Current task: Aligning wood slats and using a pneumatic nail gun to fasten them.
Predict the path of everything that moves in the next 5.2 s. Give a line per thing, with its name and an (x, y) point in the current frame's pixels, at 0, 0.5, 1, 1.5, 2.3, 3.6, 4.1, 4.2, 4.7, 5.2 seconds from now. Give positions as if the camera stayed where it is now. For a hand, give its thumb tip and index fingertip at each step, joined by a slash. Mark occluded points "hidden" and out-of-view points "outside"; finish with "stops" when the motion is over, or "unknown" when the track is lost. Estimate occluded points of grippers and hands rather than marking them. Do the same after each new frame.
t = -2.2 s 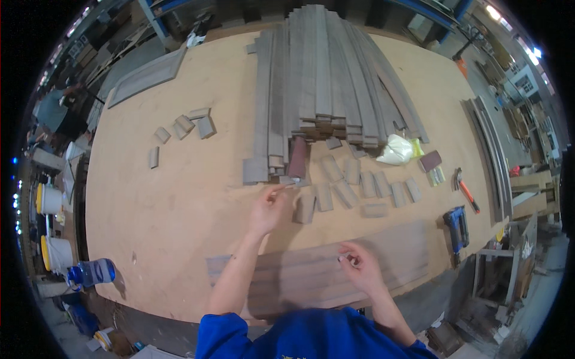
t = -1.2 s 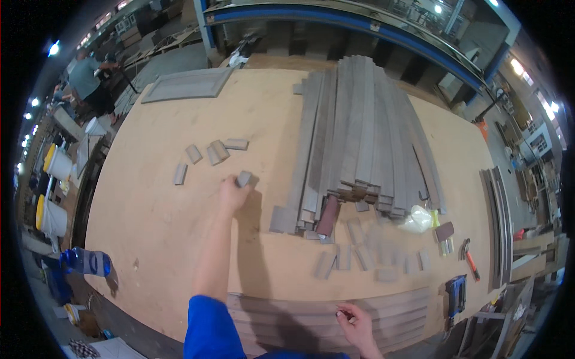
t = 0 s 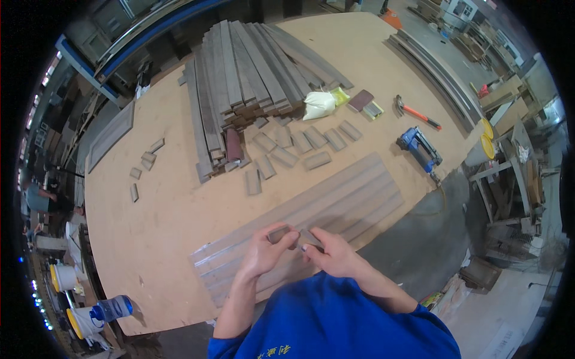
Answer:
small gray-brown wood block: (279, 235) (276, 234) (264, 232) (270, 232) (286, 237) (255, 213) (226, 191) stops
small gray-brown wood block: (310, 239) (308, 240) (302, 231) (305, 223) (311, 237) (322, 217) (305, 179) (295, 177) (289, 175) (289, 175)
left hand: (296, 234)/(296, 235) (294, 231)/(294, 232) (285, 230)/(285, 222) (288, 228)/(290, 223) (289, 224)/(295, 229) (253, 210)/(246, 199) (229, 198)/(215, 187) (230, 198)/(216, 188) (236, 202)/(217, 189) (232, 203)/(215, 191)
right hand: (304, 249)/(307, 245) (302, 249)/(304, 243) (307, 240)/(304, 223) (309, 234)/(310, 212) (298, 245)/(305, 232) (312, 228)/(311, 219) (310, 186)/(311, 165) (305, 185)/(303, 166) (299, 177)/(294, 167) (322, 120)/(328, 105)

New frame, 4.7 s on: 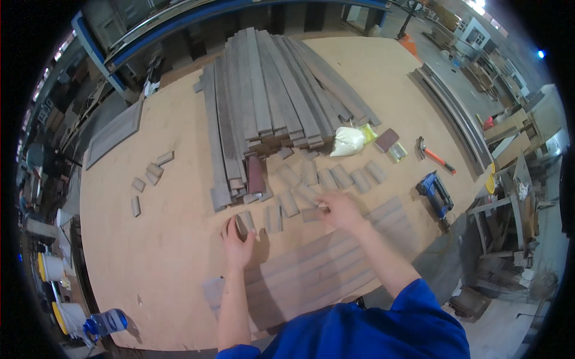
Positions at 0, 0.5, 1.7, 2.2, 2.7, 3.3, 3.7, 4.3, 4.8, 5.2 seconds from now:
plastic bag of white glue: (348, 141) (346, 144) (403, 258) (419, 244) (416, 234) (413, 219) (410, 216) (412, 216) (403, 168) (392, 165)
left hand: (252, 233)/(232, 218) (247, 234)/(229, 219) (380, 286)/(380, 267) (410, 261)/(415, 253) (405, 252)/(410, 249) (394, 233)/(392, 222) (390, 231)/(387, 216) (345, 224)/(338, 214) (201, 251)/(182, 252) unknown
right hand: (322, 216)/(317, 204) (348, 155)/(355, 140) (413, 251)/(392, 240) (421, 245)/(406, 233) (415, 235)/(405, 225) (412, 226)/(402, 212) (412, 221)/(401, 208) (422, 211)/(399, 204) (408, 161)/(400, 159) (391, 159)/(391, 155)

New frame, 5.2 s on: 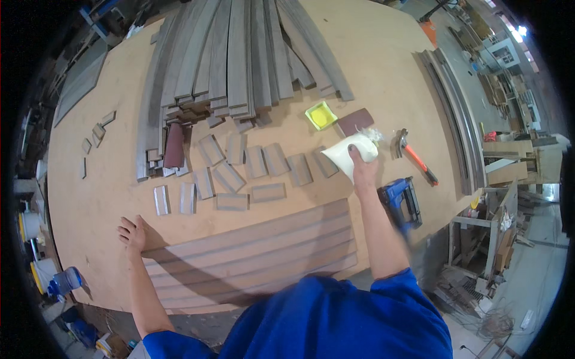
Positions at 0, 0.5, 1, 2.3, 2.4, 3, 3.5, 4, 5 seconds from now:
plastic bag of white glue: (351, 153) (357, 165) (366, 172) (332, 179) (334, 178) (307, 144) (311, 159) (302, 151) (296, 167)
right hand: (351, 147)/(354, 141) (355, 161)/(360, 154) (356, 171)/(366, 162) (328, 175)/(336, 169) (330, 176)/(340, 166) (306, 136)/(313, 129) (307, 153)/(315, 144) (299, 146)/(308, 137) (290, 163)/(299, 153)

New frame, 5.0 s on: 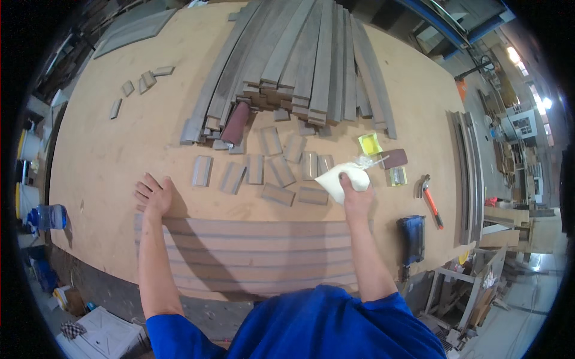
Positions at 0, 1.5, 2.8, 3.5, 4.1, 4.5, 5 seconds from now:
plastic bag of white glue: (342, 180) (300, 184) (306, 159) (312, 163) (325, 149) (326, 146) (324, 162)
right hand: (339, 175)/(347, 169) (297, 181)/(305, 173) (305, 151)/(314, 148) (311, 156)/(319, 153) (327, 139)/(332, 137) (328, 136)/(335, 135) (324, 153)/(330, 150)

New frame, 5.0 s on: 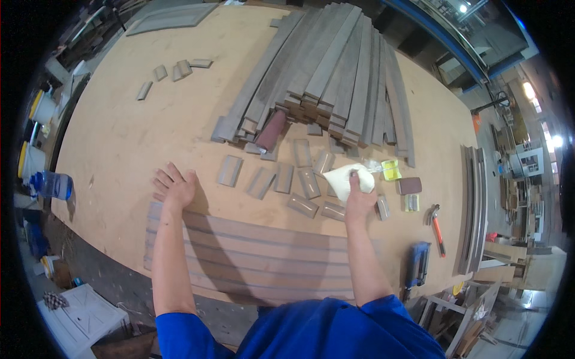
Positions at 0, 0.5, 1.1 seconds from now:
plastic bag of white glue: (349, 180) (323, 144) (327, 163)
right hand: (350, 172)/(355, 170) (321, 136)/(331, 136) (326, 156)/(336, 156)

